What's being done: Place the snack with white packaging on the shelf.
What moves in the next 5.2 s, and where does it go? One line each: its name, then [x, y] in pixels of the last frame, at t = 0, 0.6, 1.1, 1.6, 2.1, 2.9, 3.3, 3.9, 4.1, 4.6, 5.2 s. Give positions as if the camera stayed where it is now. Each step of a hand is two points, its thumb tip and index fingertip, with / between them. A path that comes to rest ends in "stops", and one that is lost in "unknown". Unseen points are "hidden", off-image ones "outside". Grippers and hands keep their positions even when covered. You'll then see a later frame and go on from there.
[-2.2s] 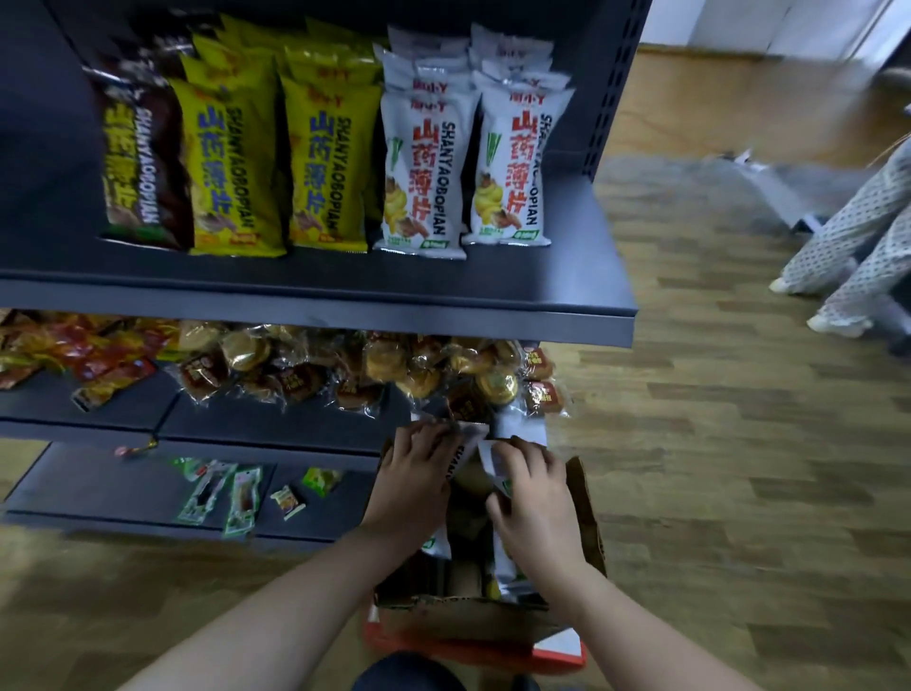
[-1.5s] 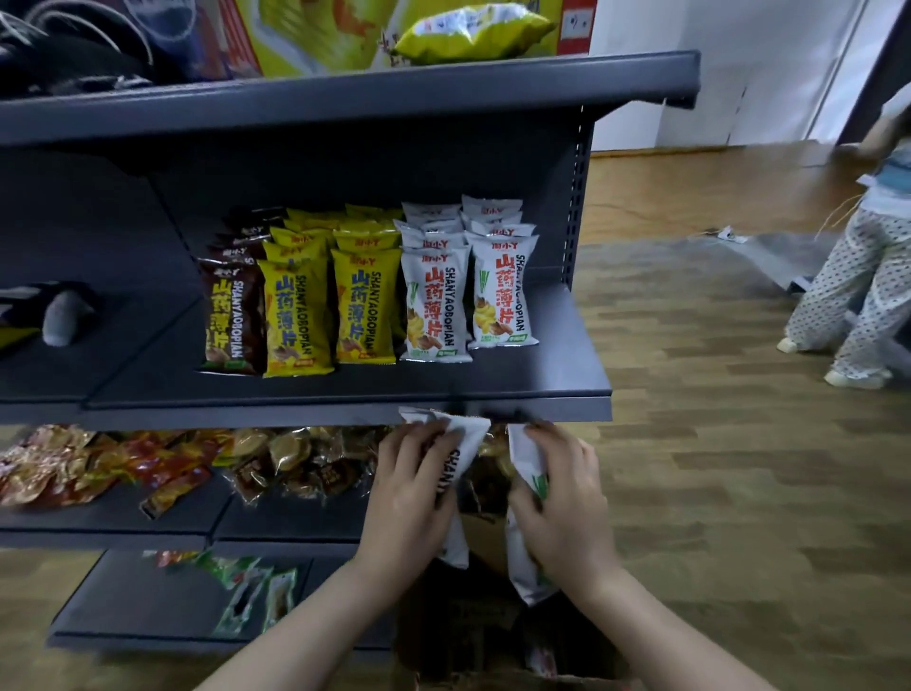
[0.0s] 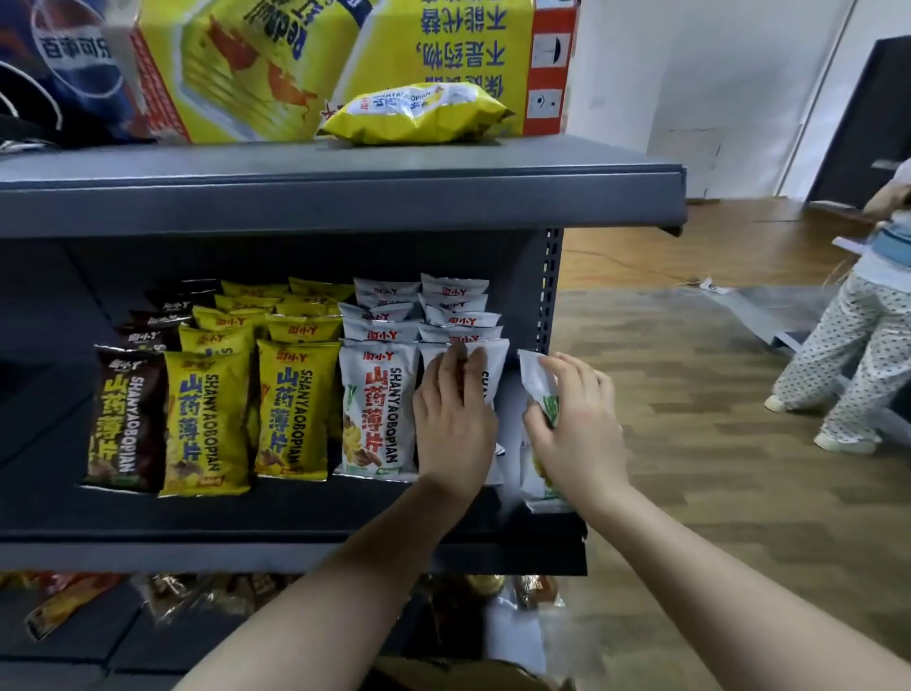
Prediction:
white snack bag: [541, 430] [525, 430] [551, 408] [565, 415] [573, 401] [521, 339] [525, 330] stops
left hand: [475, 398]/[470, 356] [505, 392]/[463, 351] [540, 410]/[524, 373] [553, 374]/[555, 368] [539, 352]/[550, 370] [524, 362]/[518, 352] [523, 355]/[523, 351] [525, 363]/[523, 355] [539, 377]/[541, 379] [534, 461]/[544, 436] [470, 629]/[502, 630]
right hand: [536, 400]/[541, 359] [518, 394]/[528, 353] [542, 401]/[558, 353] [559, 398]/[610, 346] [557, 434]/[560, 423] [511, 365]/[522, 370] [516, 358]/[530, 356] [519, 362]/[526, 367] [540, 377]/[538, 375] [564, 420]/[549, 416] [503, 529]/[479, 527]

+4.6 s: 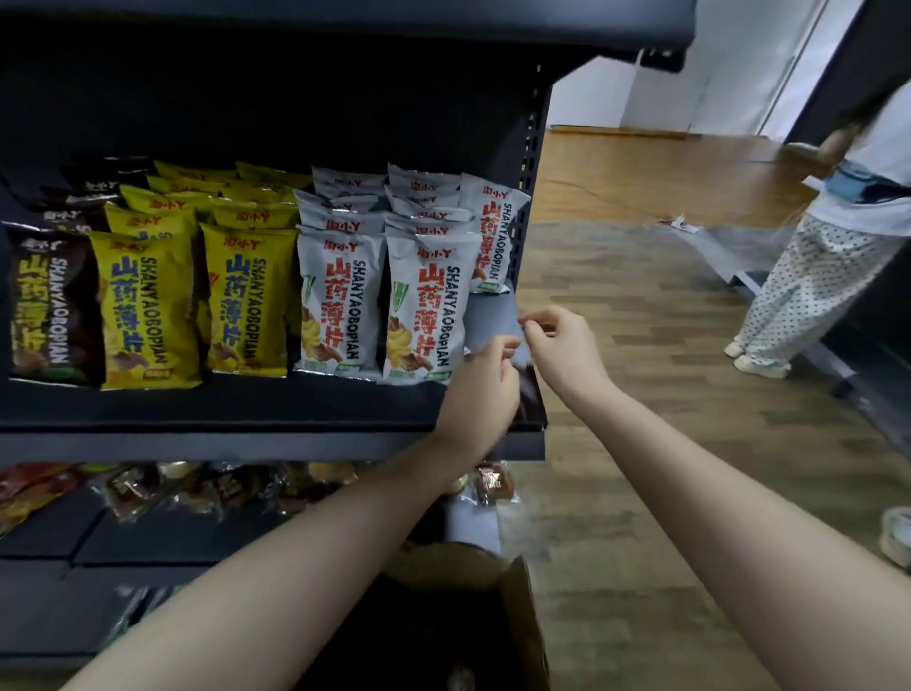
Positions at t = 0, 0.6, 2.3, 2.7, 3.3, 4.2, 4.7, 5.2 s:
white snack bag: hidden hidden hidden hidden hidden [366, 659] [317, 598] [289, 536]
white snack bag: hidden hidden hidden hidden hidden [459, 652] [422, 618] [392, 590]
left hand: [500, 359]/[512, 336] [431, 507]/[462, 508] outside/[389, 648] outside/[393, 644] outside/[397, 648] [384, 659]/[395, 597] [332, 623]/[342, 541] [307, 561]/[310, 490]
right hand: [533, 321]/[518, 319] [466, 416]/[442, 415] outside/[451, 635] [453, 677]/[448, 633] [452, 674]/[452, 646] [445, 610]/[439, 580] [408, 587]/[398, 546] [384, 553]/[381, 506]

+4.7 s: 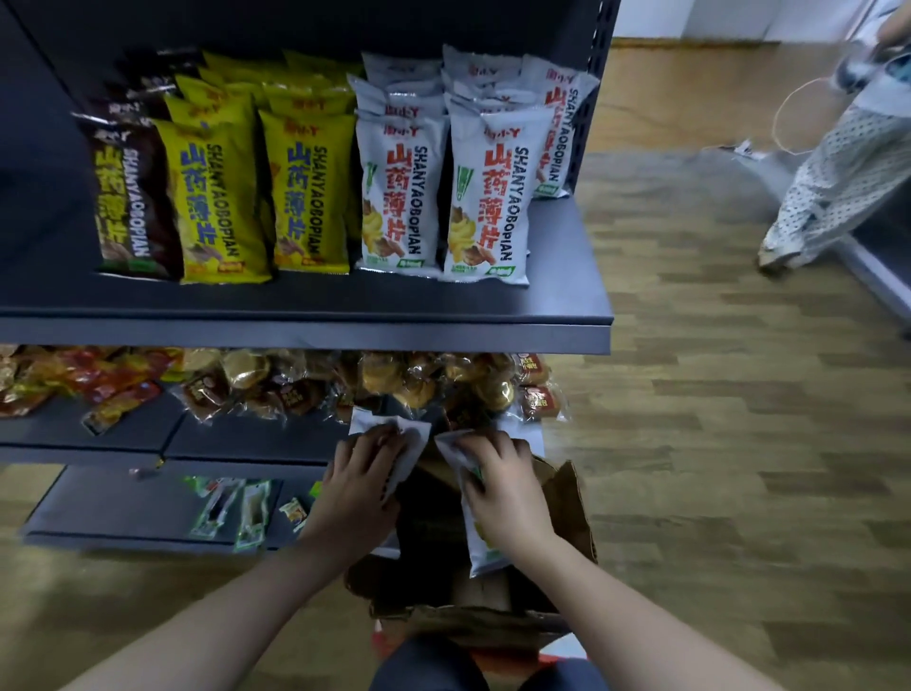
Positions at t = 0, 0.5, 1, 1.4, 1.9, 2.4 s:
white snack bag: [384, 477] [363, 404] [436, 241] [545, 165] [626, 96] [564, 118]
white snack bag: [481, 499] [461, 456] [552, 261] [648, 153] [706, 127] [654, 94]
left hand: [398, 500]/[405, 430] [384, 429]/[387, 360] [447, 278]/[452, 188] [560, 202]/[558, 123] [622, 152]/[641, 67] [575, 189]/[573, 121]
right hand: [467, 473]/[457, 436] [457, 422]/[454, 378] [542, 252]/[544, 210] [602, 180]/[610, 130] [683, 156]/[691, 118] [639, 132]/[646, 94]

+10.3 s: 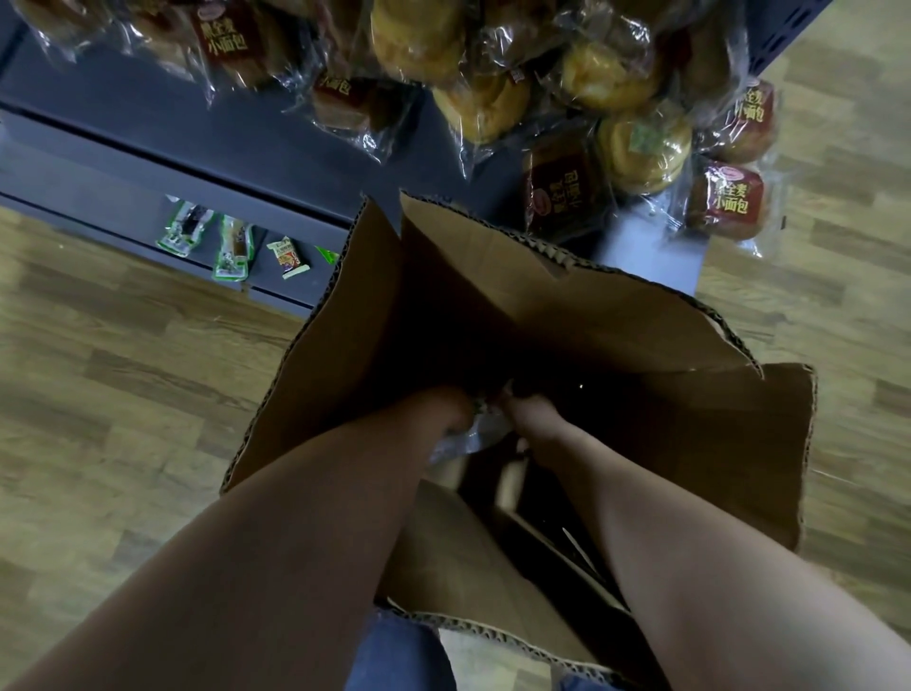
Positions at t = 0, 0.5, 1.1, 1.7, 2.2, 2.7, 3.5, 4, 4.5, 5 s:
white snack bag: [473, 430] [475, 413] [535, 452] [550, 440] hidden hidden hidden hidden hidden hidden
left hand: [460, 412]/[453, 399] [480, 408]/[466, 388] [548, 409]/[521, 371] [535, 466]/[568, 397] unknown
right hand: [494, 388]/[498, 407] [520, 341]/[493, 371] [574, 387]/[572, 402] [765, 334]/[683, 333] unknown

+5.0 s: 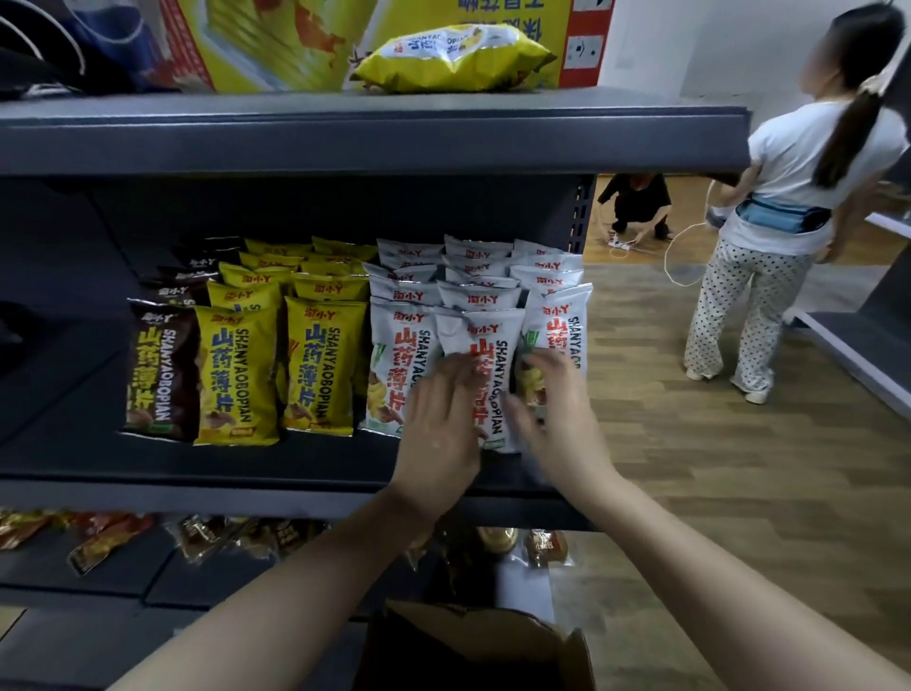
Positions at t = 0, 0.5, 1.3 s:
left hand: [458, 413]/[480, 373] [438, 437]/[427, 347] [428, 445]/[410, 368]
right hand: [509, 395]/[525, 357] [439, 456]/[460, 359] [449, 429]/[458, 360]

